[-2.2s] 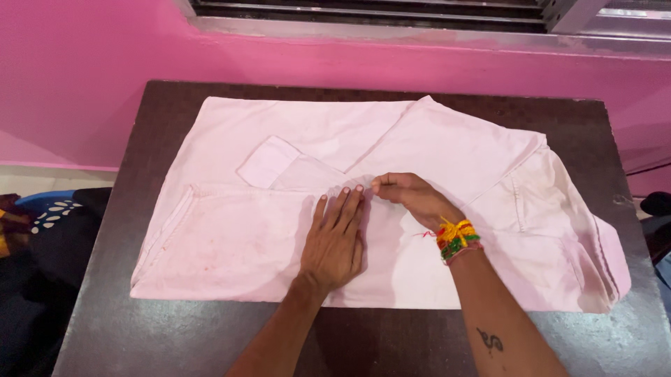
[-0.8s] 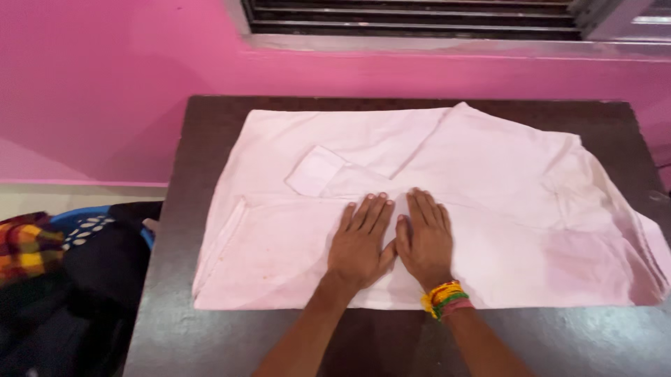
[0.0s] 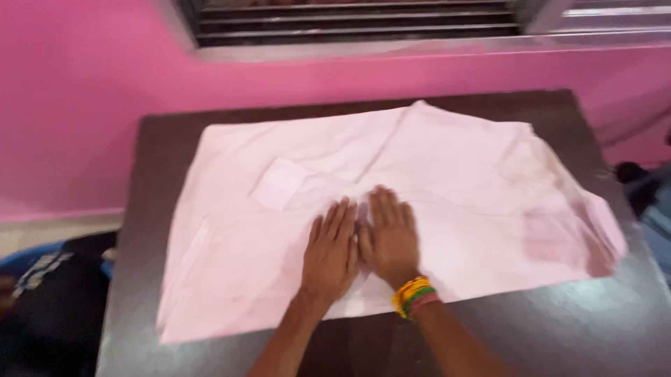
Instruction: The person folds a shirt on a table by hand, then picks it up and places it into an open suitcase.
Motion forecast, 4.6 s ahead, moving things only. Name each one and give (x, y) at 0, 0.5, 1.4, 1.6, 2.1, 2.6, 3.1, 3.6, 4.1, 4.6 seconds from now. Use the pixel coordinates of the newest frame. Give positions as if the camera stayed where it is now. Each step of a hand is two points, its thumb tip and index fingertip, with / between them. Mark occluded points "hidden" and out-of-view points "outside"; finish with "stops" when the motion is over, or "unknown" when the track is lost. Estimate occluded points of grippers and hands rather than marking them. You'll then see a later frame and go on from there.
light pink shirt: (380, 215) (375, 219) (388, 214) (388, 219) (394, 219) (365, 221) (377, 229) (373, 228) (364, 228) (370, 214)
left hand: (352, 241)/(347, 206) (374, 249)/(366, 215) (369, 251)/(360, 208) (361, 249)/(353, 209) (228, 274)/(211, 242) (345, 304)/(340, 221) (347, 315)/(348, 219) (344, 308)/(343, 218) (356, 242)/(354, 205) (368, 242)/(356, 177)
right hand: (363, 225)/(374, 193) (383, 231)/(395, 199) (358, 231)/(365, 205) (357, 236)/(364, 208) (349, 241)/(361, 209) (346, 248)/(351, 208) (419, 249)/(433, 215) (520, 224)/(545, 203) (432, 228)/(433, 197) (424, 207)/(419, 166)

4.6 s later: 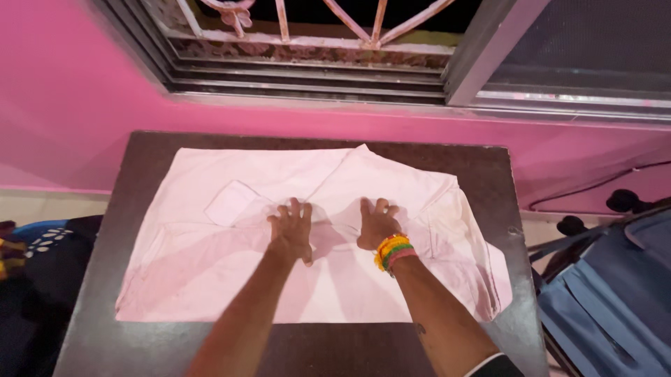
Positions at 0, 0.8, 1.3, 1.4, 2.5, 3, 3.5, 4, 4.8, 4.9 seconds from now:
light pink shirt: (315, 239) (302, 233) (307, 247) (309, 253) (306, 262) (301, 268) (304, 270) (314, 272) (309, 269) (307, 270)
left hand: (308, 265)/(305, 203) (259, 166)/(268, 153) (242, 185)/(258, 182) (240, 192)/(257, 188) (363, 273)/(361, 243) (364, 300)/(372, 284) (342, 282)/(359, 235) (349, 288)/(363, 230) (346, 292)/(356, 225) (346, 296)/(356, 226)
right hand: (366, 237)/(367, 198) (416, 179)/(417, 155) (426, 204)/(413, 187) (427, 214)/(411, 197) (448, 263)/(434, 243) (436, 264)/(436, 241) (410, 270)/(429, 244) (366, 240)/(377, 214) (415, 238)/(433, 217) (387, 251)/(400, 226)

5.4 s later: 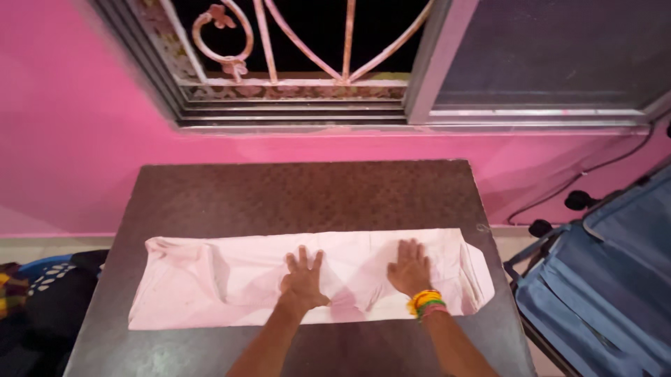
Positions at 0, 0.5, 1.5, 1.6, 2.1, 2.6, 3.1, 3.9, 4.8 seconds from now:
light pink shirt: (310, 278) (311, 276) (333, 280) (332, 280) (326, 278) (331, 279) (316, 280) (316, 277) (325, 277)
left hand: (329, 305)/(321, 248) (285, 300)/(266, 262) (187, 289)/(190, 283) (179, 299)/(182, 295) (199, 257)/(188, 258) (179, 252)/(176, 254) (263, 271)/(273, 250) (253, 277)/(242, 234) (214, 273)/(215, 235)
right hand: (391, 261)/(403, 237) (327, 276)/(327, 246) (263, 289)/(271, 259) (262, 286)/(272, 256) (254, 299)/(269, 262) (263, 284)/(274, 248) (260, 289)/(269, 260) (286, 258)/(303, 233) (293, 263)/(303, 235)

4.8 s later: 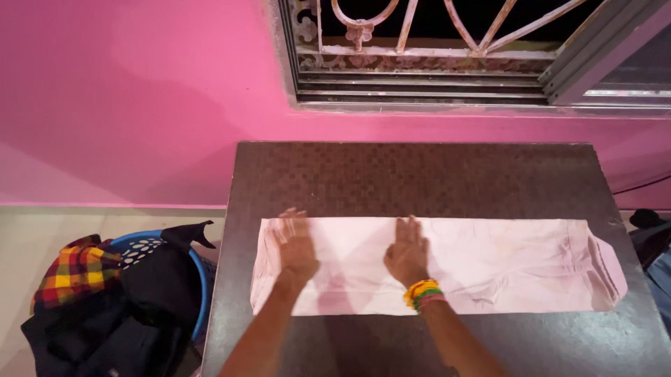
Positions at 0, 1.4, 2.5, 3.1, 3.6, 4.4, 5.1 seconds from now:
light pink shirt: (432, 266) (412, 270) (410, 268) (408, 274) (406, 269) (404, 262) (410, 267)
left hand: (311, 256)/(311, 216) (407, 274)/(406, 232) (420, 281)/(435, 231) (420, 269)/(446, 228) (418, 279)/(437, 234) (459, 283)/(463, 224) (461, 296)/(453, 226)
right hand: (392, 249)/(402, 219) (417, 265)/(425, 234) (455, 251)/(462, 224) (484, 242)/(504, 222) (531, 267)/(553, 243) (464, 278)/(478, 233) (458, 242)/(460, 220)

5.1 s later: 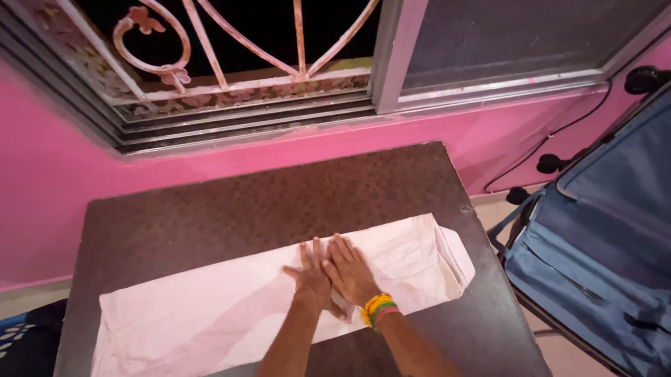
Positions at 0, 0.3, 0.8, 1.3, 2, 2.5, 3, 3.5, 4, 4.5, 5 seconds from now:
light pink shirt: (283, 298) (281, 302) (280, 296) (288, 294) (289, 295) (289, 288) (295, 292) (296, 291) (286, 295) (289, 292) (280, 292)
left hand: (338, 321)/(329, 249) (340, 327)/(328, 247) (337, 323)/(326, 248) (281, 282)/(264, 255) (233, 301)/(242, 260) (228, 303)/(229, 267) (228, 301)/(223, 249) (137, 347)/(136, 296) (183, 334)/(190, 277) (162, 318)/(156, 269) (173, 309)/(190, 264)
right hand: (328, 265)/(333, 242) (386, 267)/(399, 240) (331, 290)/(334, 253) (333, 293)/(341, 251) (332, 287)/(342, 249) (290, 291)/(288, 259) (288, 308)/(287, 261) (289, 306)/(290, 258) (218, 325)/(224, 278) (219, 325)/(222, 277) (207, 319)/(225, 265)

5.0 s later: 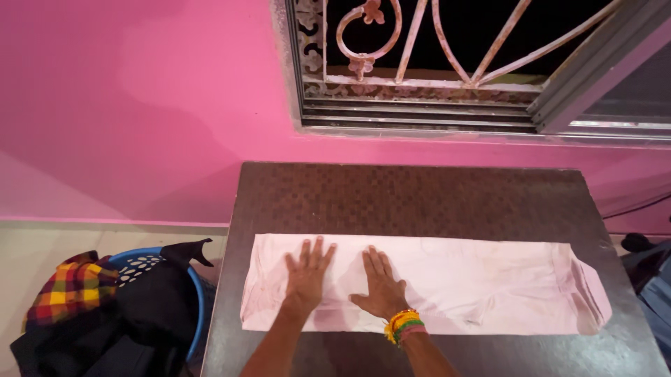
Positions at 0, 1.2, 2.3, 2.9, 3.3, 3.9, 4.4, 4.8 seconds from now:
light pink shirt: (421, 285) (429, 287) (422, 280) (418, 287) (422, 290) (444, 294) (452, 285) (451, 283)
left hand: (314, 284)/(330, 244) (310, 275)/(311, 235) (264, 270)/(244, 261) (264, 284)/(258, 287) (274, 281)/(269, 282) (311, 268)/(305, 251) (380, 284)/(370, 255) (367, 301)/(346, 262)
right hand: (352, 299)/(365, 251) (347, 298)/(360, 256) (327, 284)/(331, 251) (346, 292)/(350, 262) (328, 315)/(337, 278) (344, 308)/(352, 280) (431, 267)/(418, 263) (398, 289)/(397, 272)

